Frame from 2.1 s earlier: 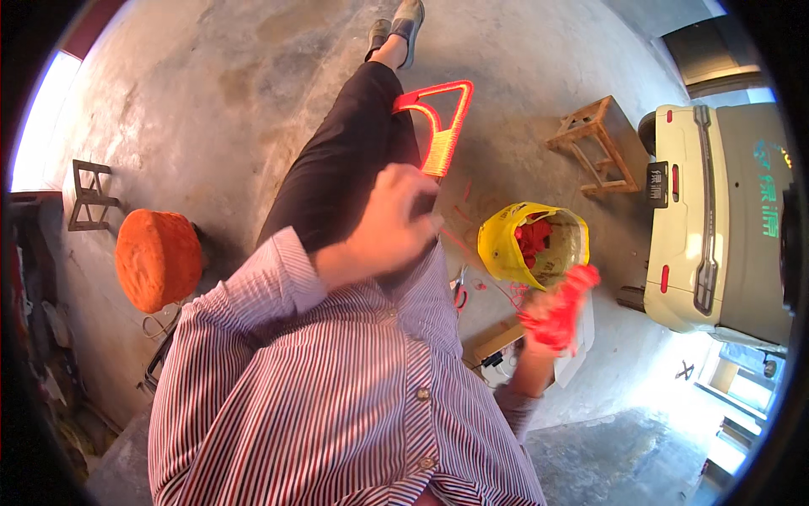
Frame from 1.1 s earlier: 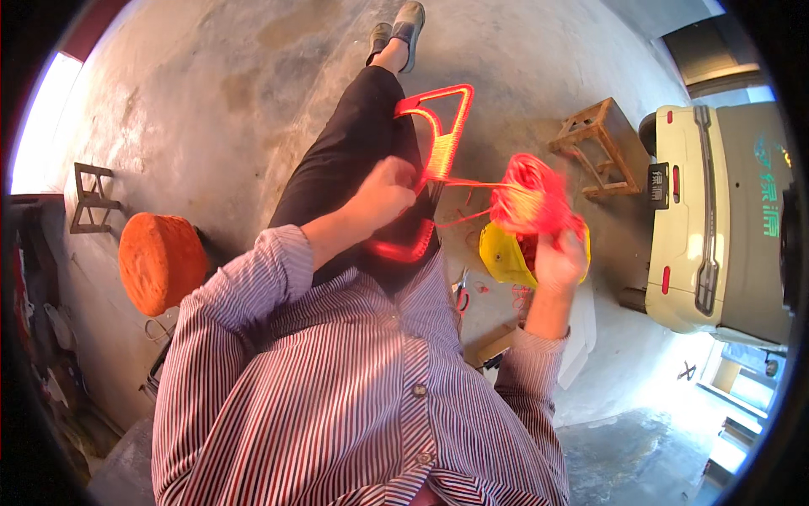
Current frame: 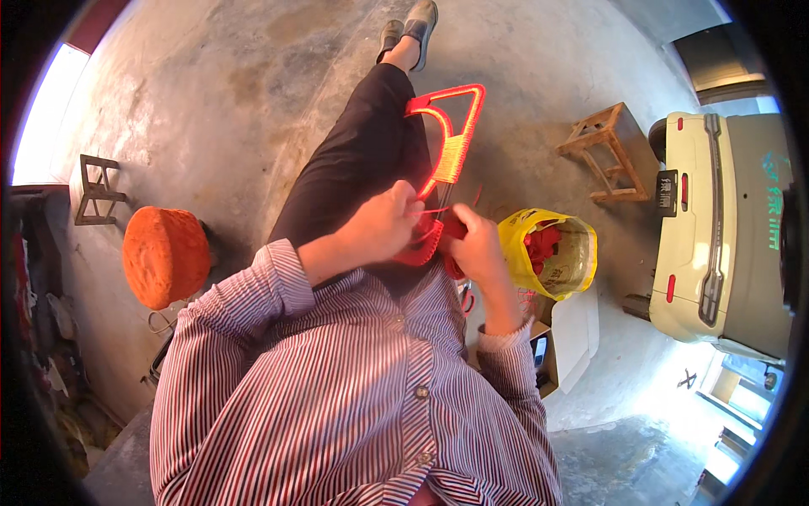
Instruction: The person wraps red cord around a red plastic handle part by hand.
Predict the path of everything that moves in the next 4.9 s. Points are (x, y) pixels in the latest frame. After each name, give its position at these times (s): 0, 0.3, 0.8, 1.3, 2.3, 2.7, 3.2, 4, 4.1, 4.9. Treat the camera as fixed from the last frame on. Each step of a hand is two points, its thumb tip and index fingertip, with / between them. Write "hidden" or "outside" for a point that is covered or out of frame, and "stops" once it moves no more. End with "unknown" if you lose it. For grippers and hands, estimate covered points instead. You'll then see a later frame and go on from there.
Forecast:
bundle of red cord: (453, 243) (432, 210) (595, 252) (606, 339) (424, 229) (622, 322) (470, 256) (469, 242) (441, 242) (706, 375)
left hand: (407, 212)/(410, 203) (413, 180)/(419, 175) (431, 204)/(431, 193) (440, 212)/(434, 182) (397, 232)/(408, 215) (427, 217)/(438, 201) (422, 226)/(434, 208) (426, 181)/(412, 186) (419, 198)/(401, 202) (435, 189)/(430, 178)
right hand: (441, 235)/(444, 217) (437, 222)/(449, 198) (639, 233)/(620, 225) (639, 326)/(623, 316) (430, 238)/(428, 224) (641, 321)/(643, 299) (465, 252)/(460, 229) (471, 262)/(477, 240) (447, 249)/(450, 226) (703, 380)/(700, 360)

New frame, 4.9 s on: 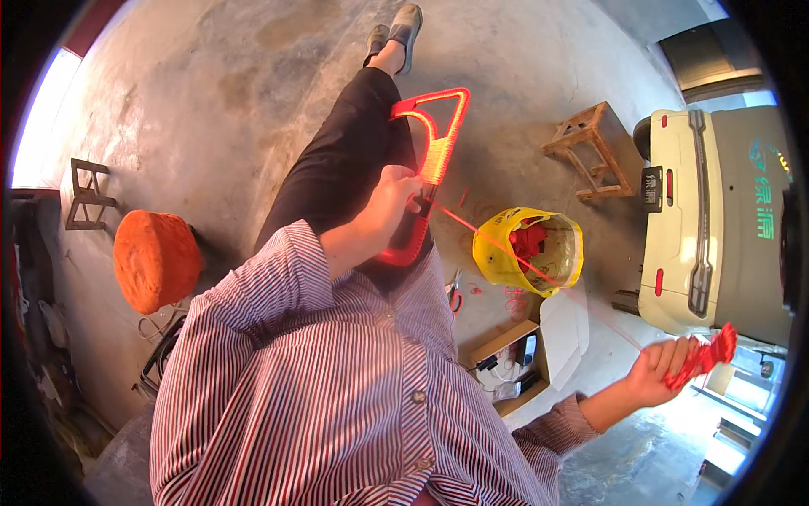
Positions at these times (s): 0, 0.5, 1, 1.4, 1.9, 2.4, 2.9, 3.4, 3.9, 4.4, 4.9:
bundle of red cord: (699, 359) (544, 281) (375, 190) (520, 210) (494, 253) (492, 291) (418, 231) (602, 222) (620, 324) (403, 169) (453, 202)
left hand: (420, 187)/(416, 177) (443, 249)/(451, 223) (371, 212)/(391, 196) (406, 190)/(407, 177) (414, 217)/(424, 202) (416, 212)/(425, 192) (400, 197)/(389, 200) (419, 177)/(422, 177) (423, 203)/(418, 180) (410, 179)/(423, 150) (403, 208)/(412, 188)
right hand: (696, 364)/(692, 345) (552, 310)/(539, 290) (432, 228)/(426, 215) (559, 238)/(549, 205) (507, 246)/(510, 215) (496, 287)/(499, 275) (416, 229)/(418, 207) (610, 243)/(603, 215) (632, 335)/(625, 318) (503, 242)/(477, 215) (467, 213)/(472, 188)

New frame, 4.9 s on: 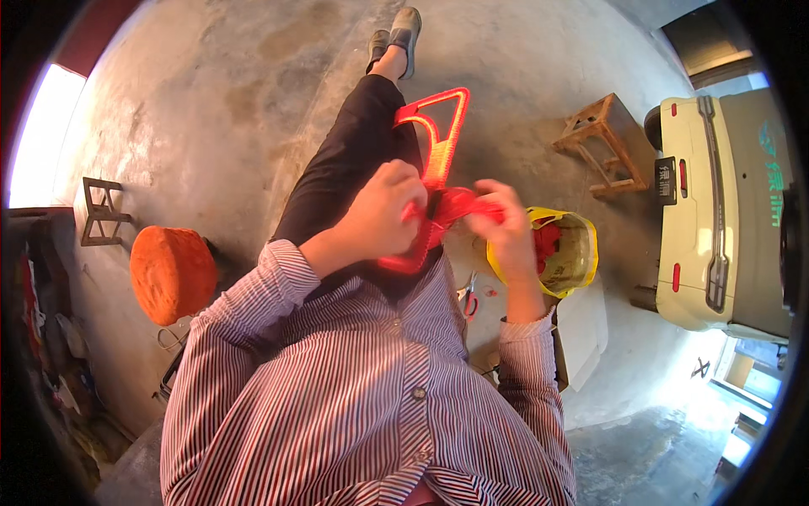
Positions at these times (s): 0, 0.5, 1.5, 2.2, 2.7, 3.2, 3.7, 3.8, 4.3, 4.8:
bundle of red cord: (460, 207) (576, 275) (442, 240) (622, 240) (591, 314) (387, 198) (527, 187) (570, 206) (646, 464) (443, 240)
left hand: (409, 216)/(417, 195) (423, 220)/(430, 207) (416, 212)/(399, 207) (429, 188)/(427, 184) (438, 212)/(430, 182) (385, 207)/(400, 184) (417, 198)/(417, 186) (426, 208)/(429, 201) (431, 212)/(437, 186) (421, 211)/(399, 213)
right hand: (475, 218)/(479, 192) (642, 269)/(609, 251) (444, 248)/(445, 234) (651, 234)/(638, 226) (621, 304)/(605, 283) (485, 225)/(467, 214) (548, 215)/(550, 182) (599, 240)/(595, 200) (703, 435)/(688, 437) (430, 237)/(441, 228)

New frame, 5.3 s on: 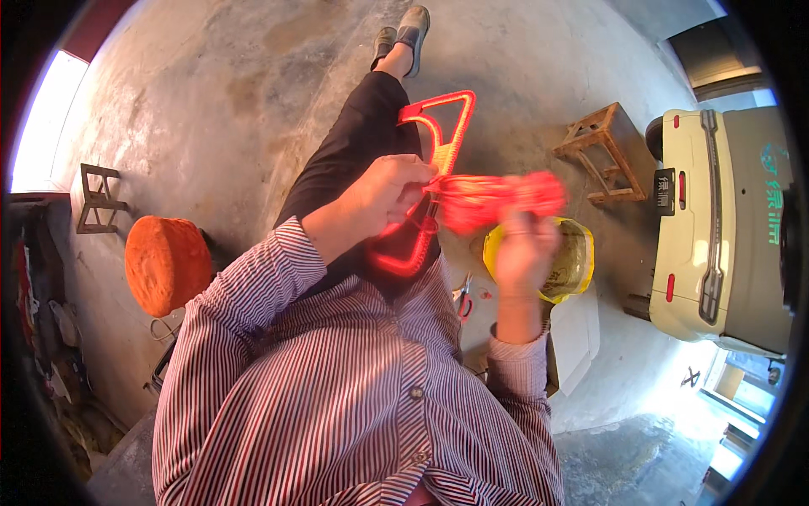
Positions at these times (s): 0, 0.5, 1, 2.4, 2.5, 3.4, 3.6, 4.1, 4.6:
red cord-wrapped handle frame: (437, 185) (438, 188) (437, 189) (433, 205) (436, 205) (434, 200) (428, 195) (435, 197) (437, 201)
bundle of red cord: (498, 200) (677, 355) (466, 300) (464, 271) (482, 285) (442, 248) (428, 243) (568, 222) (599, 337)
left hand: (429, 169)/(427, 176) (431, 199)/(436, 192) (463, 291)/(474, 260) (421, 230)/(429, 220) (421, 228)/(430, 217) (413, 226)/(401, 218) (407, 209)/(403, 202) (423, 198)/(432, 199) (424, 215)/(430, 200)
right hand: (511, 210)/(521, 183) (691, 345)/(689, 329) (506, 293)/(488, 266) (467, 269)/(464, 244) (490, 285)/(484, 261) (426, 251)/(436, 236) (416, 235)/(425, 221) (575, 237)/(577, 203) (615, 334)/(610, 322)

